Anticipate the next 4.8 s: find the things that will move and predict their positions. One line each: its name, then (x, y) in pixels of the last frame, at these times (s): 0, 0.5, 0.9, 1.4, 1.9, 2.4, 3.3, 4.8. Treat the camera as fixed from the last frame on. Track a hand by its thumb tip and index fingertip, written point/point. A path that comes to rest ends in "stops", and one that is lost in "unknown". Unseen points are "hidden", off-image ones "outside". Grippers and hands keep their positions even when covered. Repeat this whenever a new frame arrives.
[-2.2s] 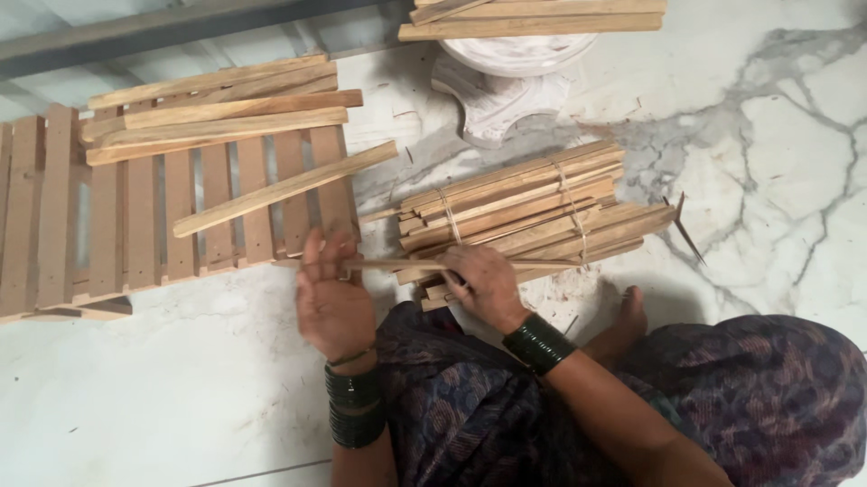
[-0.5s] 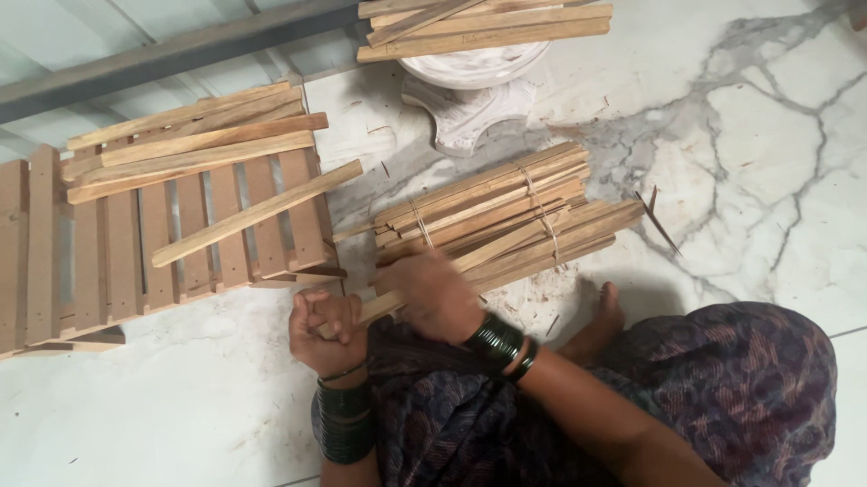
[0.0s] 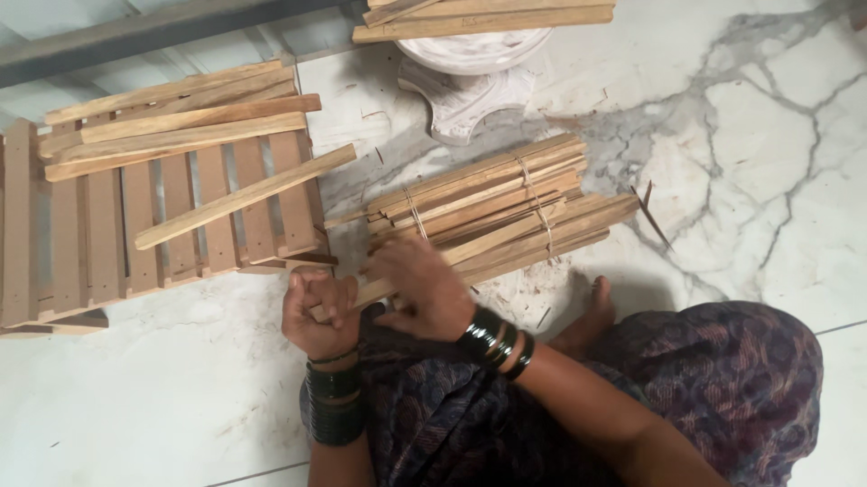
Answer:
left hand: (285, 279)/(315, 279) (269, 278)/(294, 272) (274, 284)/(300, 279) (279, 302)/(308, 317) (258, 290)/(280, 270) (270, 291)/(299, 294) (276, 283)/(303, 285) (276, 290)/(305, 298)
right hand: (391, 318)/(378, 273) (480, 247)/(475, 204) (458, 258)/(448, 221) (405, 312)/(374, 273) (482, 248)/(478, 216) (431, 285)/(410, 255) (501, 252)/(487, 211) (408, 299)/(375, 275)

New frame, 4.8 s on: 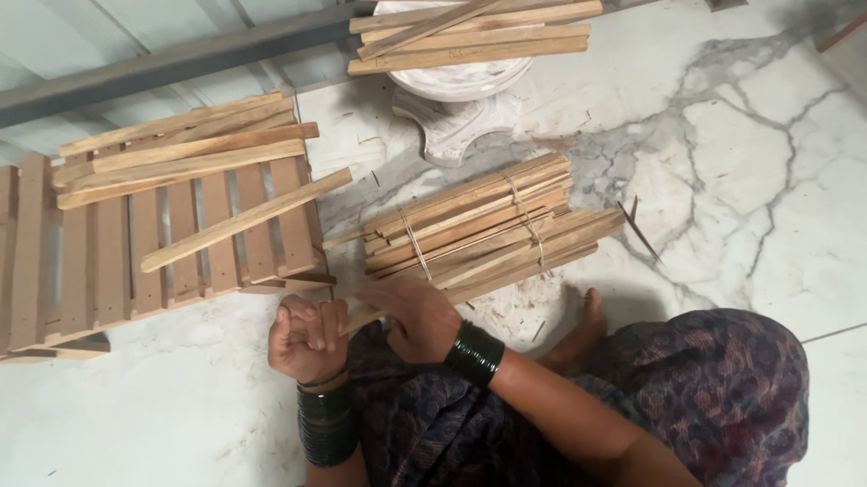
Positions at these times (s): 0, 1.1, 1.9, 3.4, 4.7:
light wooden slat: (412, 298) (417, 293) (389, 304) (402, 292) (392, 288)
left hand: (276, 309)/(305, 317) (292, 318)/(324, 326) (244, 328)/(274, 328) (264, 311)/(295, 324) (264, 310)/(277, 290)
right hand: (405, 316)/(373, 294) (483, 283)/(449, 257) (401, 311)/(382, 287) (480, 263)/(463, 238) (462, 277)/(445, 255)

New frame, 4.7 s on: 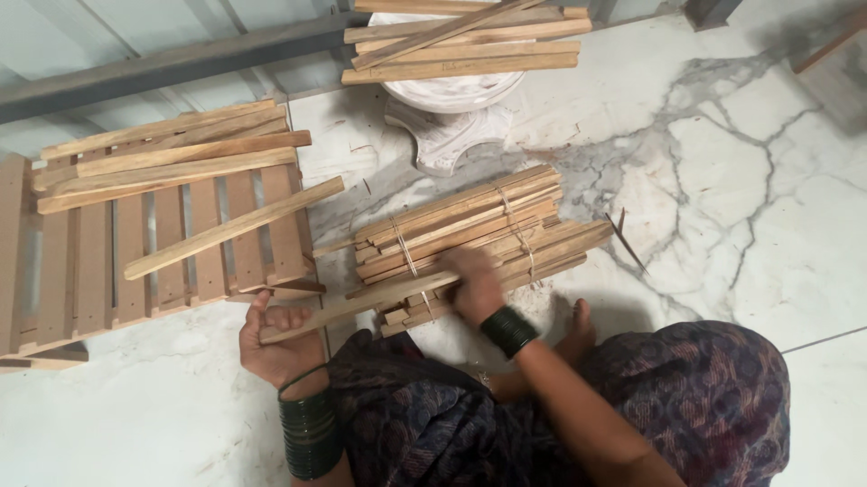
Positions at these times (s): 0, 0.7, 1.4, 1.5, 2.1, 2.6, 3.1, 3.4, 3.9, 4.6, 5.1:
light wooden slat: (382, 296) (394, 262) (379, 201) (436, 183) (494, 263) (426, 273) (404, 295) (396, 301) (395, 310) (398, 300) (386, 306)
small dark piece of sandpaper: hidden (469, 277) (484, 275) (496, 270) (508, 288) (512, 276) hidden hidden hidden hidden hidden
left hand: (251, 318)/(265, 298) (336, 285)/(322, 251) (422, 283)/(424, 279) (429, 287)/(431, 283) (415, 294)/(408, 284) (338, 297)/(333, 289) (284, 315)/(334, 301) (291, 312)/(332, 334) (308, 314)/(338, 347) (293, 305)/(327, 333) (278, 310)/(311, 329)
right hand: (452, 286)/(436, 264) (463, 267)/(458, 252) (473, 275)/(469, 261) (487, 257)/(482, 237) (515, 261)/(504, 250) (523, 275)/(506, 259) (393, 318)/(378, 294) (471, 279)/(447, 258) (441, 290)/(419, 271) (483, 277)/(462, 248) (413, 314)/(394, 277)

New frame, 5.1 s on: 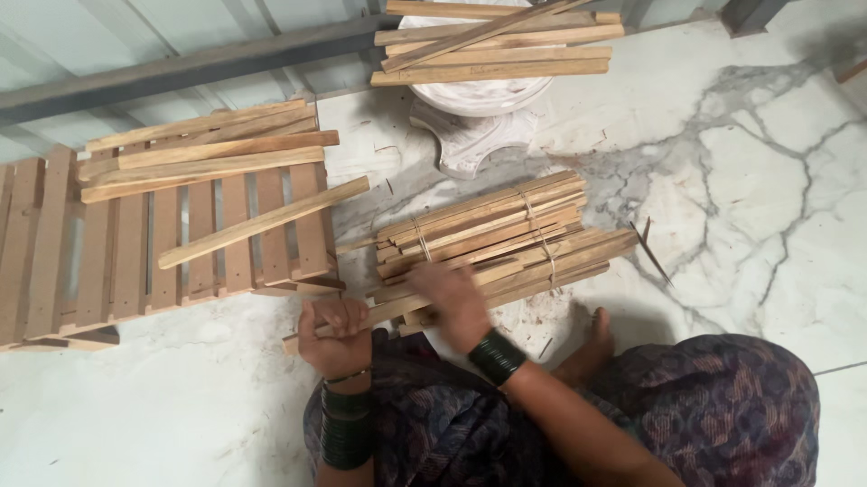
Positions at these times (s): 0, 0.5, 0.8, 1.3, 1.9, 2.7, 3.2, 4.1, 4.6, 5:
light wooden slat: (404, 306) (403, 305) (415, 295) (404, 304) (402, 295) (408, 289) (401, 288) (431, 283) (406, 299) (398, 300)
left hand: (299, 304)/(330, 325) (295, 304)/(327, 323) (308, 297)/(338, 315) (307, 299)/(336, 317) (327, 309)/(318, 273) (349, 294)/(318, 259) (331, 290)/(331, 266) (386, 284)/(386, 266) (347, 290)/(355, 279) (332, 291)/(342, 281)
right hand: (430, 314)/(413, 277) (401, 323)/(378, 295) (503, 278)/(478, 251) (473, 289)/(456, 265) (456, 298)/(437, 269) (506, 275)/(484, 245) (456, 283)/(439, 257) (502, 259)/(486, 234) (483, 281)/(461, 256) (422, 319)/(399, 289)

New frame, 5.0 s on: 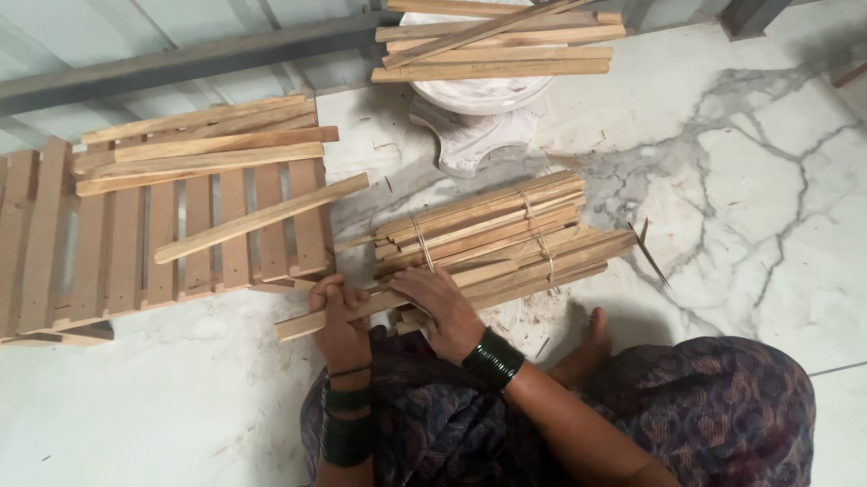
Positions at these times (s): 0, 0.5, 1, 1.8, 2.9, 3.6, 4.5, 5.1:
light wooden slat: (396, 298) (395, 295) (393, 287) (386, 292) (379, 294) (382, 294) (369, 313) (366, 312)
left hand: (329, 288)/(340, 279) (336, 288)/(339, 277) (353, 287)/(354, 270) (344, 291)/(349, 277) (322, 285)/(356, 284) (322, 283)/(357, 287) (329, 299)/(372, 299) (325, 295)/(363, 290)
right hand: (419, 317)/(397, 287) (421, 313)/(391, 291) (480, 276)/(458, 252) (415, 298)/(392, 272) (464, 280)/(453, 250) (441, 283)/(429, 261) (406, 314)/(388, 286) (412, 318)/(382, 285)

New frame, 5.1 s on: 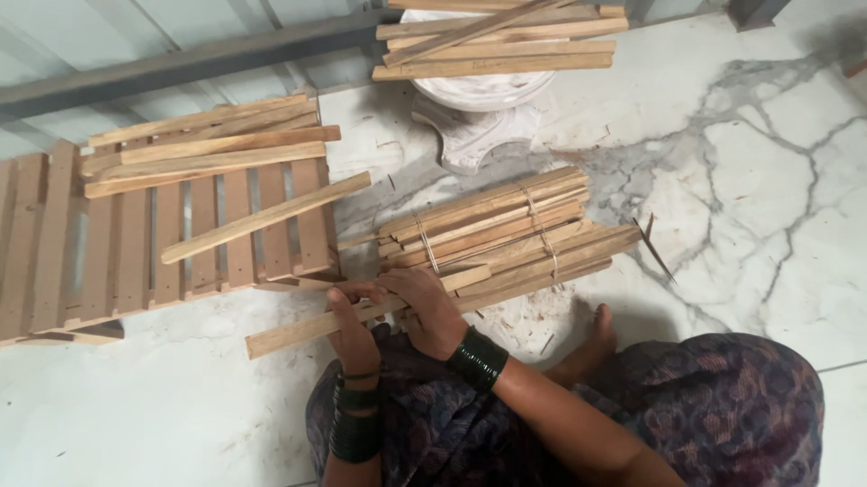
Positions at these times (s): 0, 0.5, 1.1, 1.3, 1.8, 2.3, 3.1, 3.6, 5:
light wooden slat: (370, 310) (375, 303) (372, 305) (368, 301) (370, 302) (375, 307) (422, 229) (482, 208) (464, 250)
small dark piece of sandpaper: hidden hidden (456, 262) (455, 266) (455, 278) (457, 284) (501, 257) (538, 235) (485, 251)
left hand: (330, 293)/(367, 288) (385, 292)/(402, 285) (382, 286)/(399, 291) (375, 282)/(392, 287) (381, 281)/(400, 286) (399, 284)/(417, 282) (457, 295)/(456, 276) (444, 288)/(434, 269) (421, 288)/(421, 269)
right hand: (416, 316)/(386, 283) (461, 267)/(455, 257) (472, 275)/(441, 250) (450, 282)/(429, 257) (459, 287)/(439, 260) (460, 284)/(441, 265) (465, 313)/(441, 293) (547, 249)/(530, 225) (465, 260)/(469, 235)

